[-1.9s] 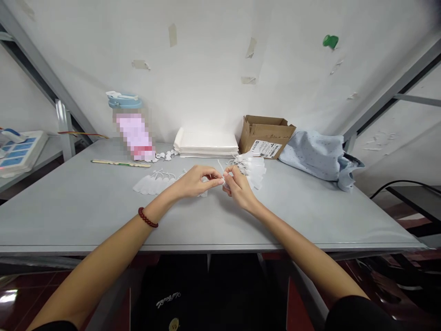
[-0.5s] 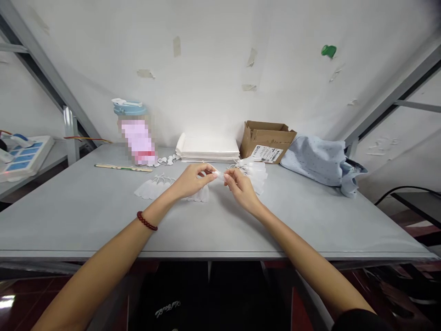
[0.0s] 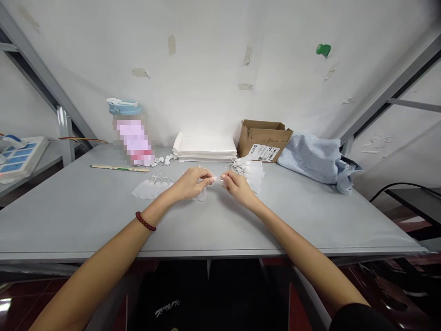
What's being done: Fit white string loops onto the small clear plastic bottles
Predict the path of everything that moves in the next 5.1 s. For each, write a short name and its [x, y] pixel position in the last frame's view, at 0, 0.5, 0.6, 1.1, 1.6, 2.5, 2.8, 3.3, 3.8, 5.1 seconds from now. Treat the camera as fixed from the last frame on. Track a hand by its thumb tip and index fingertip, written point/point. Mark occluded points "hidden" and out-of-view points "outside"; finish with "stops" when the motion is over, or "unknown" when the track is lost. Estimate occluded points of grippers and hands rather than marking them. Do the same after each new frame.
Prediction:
small clear plastic bottle with string: [220, 180] [250, 160] [256, 155] [256, 161] [255, 163] [252, 161] hidden hidden hidden hidden
small clear plastic bottle with string: [203, 196] [203, 196] [203, 196] [203, 196] [203, 196] [203, 196] [203, 196] [208, 187] [221, 180] [219, 185]
small white plastic cap: hidden hidden hidden hidden hidden hidden hidden [187, 162] [204, 170] [211, 184]
left hand: [216, 179]/[215, 184] [196, 162]/[197, 164] [190, 158]/[190, 161] [161, 152]/[163, 153] [166, 161]/[170, 159] [169, 166]/[173, 164] [176, 163]/[177, 161] [189, 163]/[188, 166] [206, 170]/[206, 170] [212, 187]/[214, 183]
right hand: [223, 174]/[223, 183] [248, 160]/[242, 157] [259, 156]/[255, 151] [255, 161]/[254, 157] [256, 163]/[253, 159] [254, 161]/[249, 158] [198, 202]/[201, 180] [203, 198]/[206, 180] [218, 180]/[217, 170] [217, 191]/[214, 170]

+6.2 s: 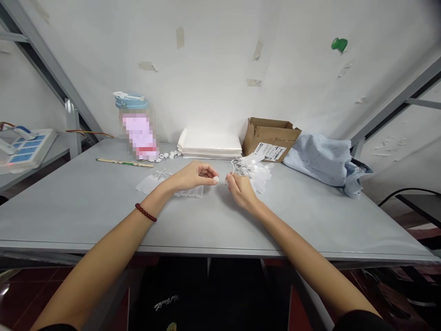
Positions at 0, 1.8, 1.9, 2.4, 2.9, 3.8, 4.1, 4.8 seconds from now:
small white plastic cap: [216, 179] [222, 180] [222, 179] [223, 178] [222, 180] [226, 185] stops
left hand: [219, 182]/[219, 180] [223, 178]/[223, 180] [224, 179]/[225, 178] [224, 178]/[223, 179] [226, 178]/[220, 186] [228, 185]/[222, 191] [227, 181]/[215, 193] [229, 179]/[220, 192]
right hand: [227, 174]/[229, 187] [224, 173]/[227, 178] [224, 173]/[227, 178] [225, 172]/[227, 177] [226, 173]/[227, 177] [225, 172]/[231, 183] stops

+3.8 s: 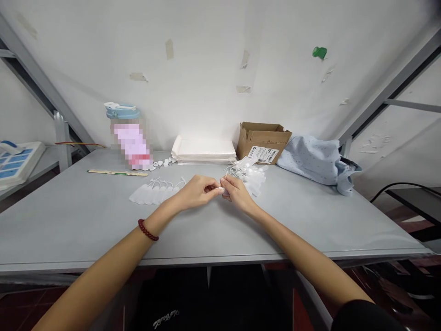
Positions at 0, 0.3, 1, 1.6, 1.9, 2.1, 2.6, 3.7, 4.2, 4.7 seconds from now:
small clear plastic bottle with string: [225, 190] [225, 188] [224, 187] [224, 190] [222, 184] [220, 182] [222, 178] [222, 177] [253, 166] [254, 169]
small white plastic cap: [222, 190] [221, 188] [221, 188] [221, 189] [217, 182] [215, 181] [216, 178] [216, 174] hidden hidden
left hand: [224, 191]/[218, 197] [222, 187]/[211, 199] [224, 184]/[216, 198] [223, 190]/[219, 200] [219, 179]/[209, 192] [217, 174]/[208, 189] [218, 178]/[214, 186] [208, 165]/[211, 170] [160, 160]/[163, 164] unknown
right hand: [220, 177]/[227, 188] [222, 177]/[226, 186] [221, 177]/[226, 186] [218, 178]/[225, 189] [220, 177]/[221, 189] [219, 181]/[214, 182] [221, 182]/[218, 177] [218, 180]/[217, 178] [250, 164]/[250, 163] [254, 165]/[254, 164]

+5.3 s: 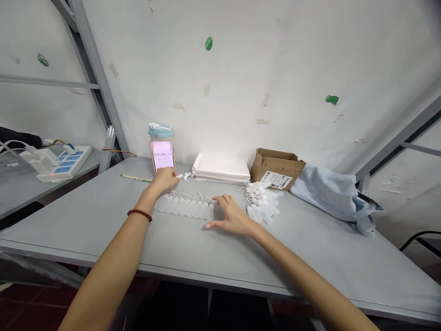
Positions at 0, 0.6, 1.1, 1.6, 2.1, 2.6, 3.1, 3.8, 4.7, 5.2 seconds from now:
small clear plastic bottle with string: [209, 211] [223, 198] [233, 199] [232, 197] [233, 196] [234, 200] stops
small white plastic cap: hidden [198, 159] [225, 184] [230, 188] [229, 189] [231, 195] stops
left hand: [177, 180]/[178, 181] [201, 167]/[200, 165] [228, 185]/[228, 183] [231, 189]/[232, 189] [231, 191]/[232, 191] [233, 197]/[234, 199] [233, 196]/[235, 197] [232, 197]/[232, 192] [232, 197]/[231, 194] [233, 197]/[229, 201]
right hand: [205, 229]/[210, 201] [219, 206]/[223, 189] [230, 204]/[231, 188] [229, 203]/[231, 191] [230, 199]/[233, 190] [233, 190]/[235, 196] [235, 188]/[236, 195] [232, 190]/[234, 197] stops

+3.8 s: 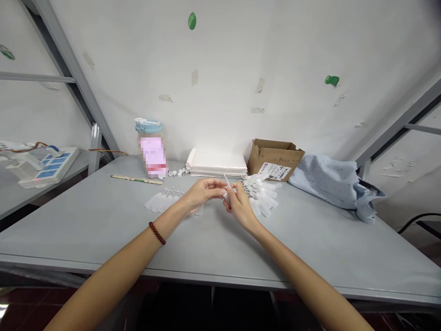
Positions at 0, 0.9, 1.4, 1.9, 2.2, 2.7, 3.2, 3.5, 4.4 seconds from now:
small clear plastic bottle with string: [229, 194] [229, 194] [231, 195] [232, 194] [230, 196] [232, 196] [260, 182] [268, 176] [264, 179]
left hand: [227, 191]/[228, 186] [227, 192]/[226, 189] [228, 192]/[225, 196] [229, 190]/[227, 196] [232, 192]/[222, 204] [228, 192]/[228, 197] [177, 174]/[181, 173] [177, 177]/[185, 174] [175, 177]/[181, 171]
right hand: [227, 184]/[230, 191] [228, 184]/[231, 191] [228, 186]/[229, 191] [229, 185]/[232, 190] [227, 185]/[231, 192] [229, 188]/[235, 194] [255, 169]/[260, 173] [261, 171]/[263, 173] [260, 179]/[258, 174]

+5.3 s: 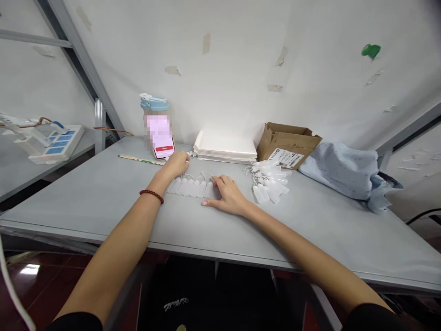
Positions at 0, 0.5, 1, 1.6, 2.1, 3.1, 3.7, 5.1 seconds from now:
small clear plastic bottle with string: [208, 190] [218, 182] [233, 176] stops
small white plastic cap: hidden [201, 161] [232, 171] [230, 177] [231, 171] [232, 174] [230, 174] [231, 179]
left hand: [186, 162]/[189, 161] [203, 162]/[204, 161] [233, 169]/[231, 168] [232, 174]/[230, 172] [234, 168]/[228, 173] [233, 177]/[229, 183] [234, 176]/[231, 181] [232, 175]/[226, 184]
right hand: [202, 203]/[210, 178] [216, 192]/[217, 172] [232, 179]/[230, 166] [233, 182]/[228, 169] [233, 180]/[233, 168] [236, 180]/[227, 169] [237, 182]/[229, 170] [235, 182]/[231, 173]

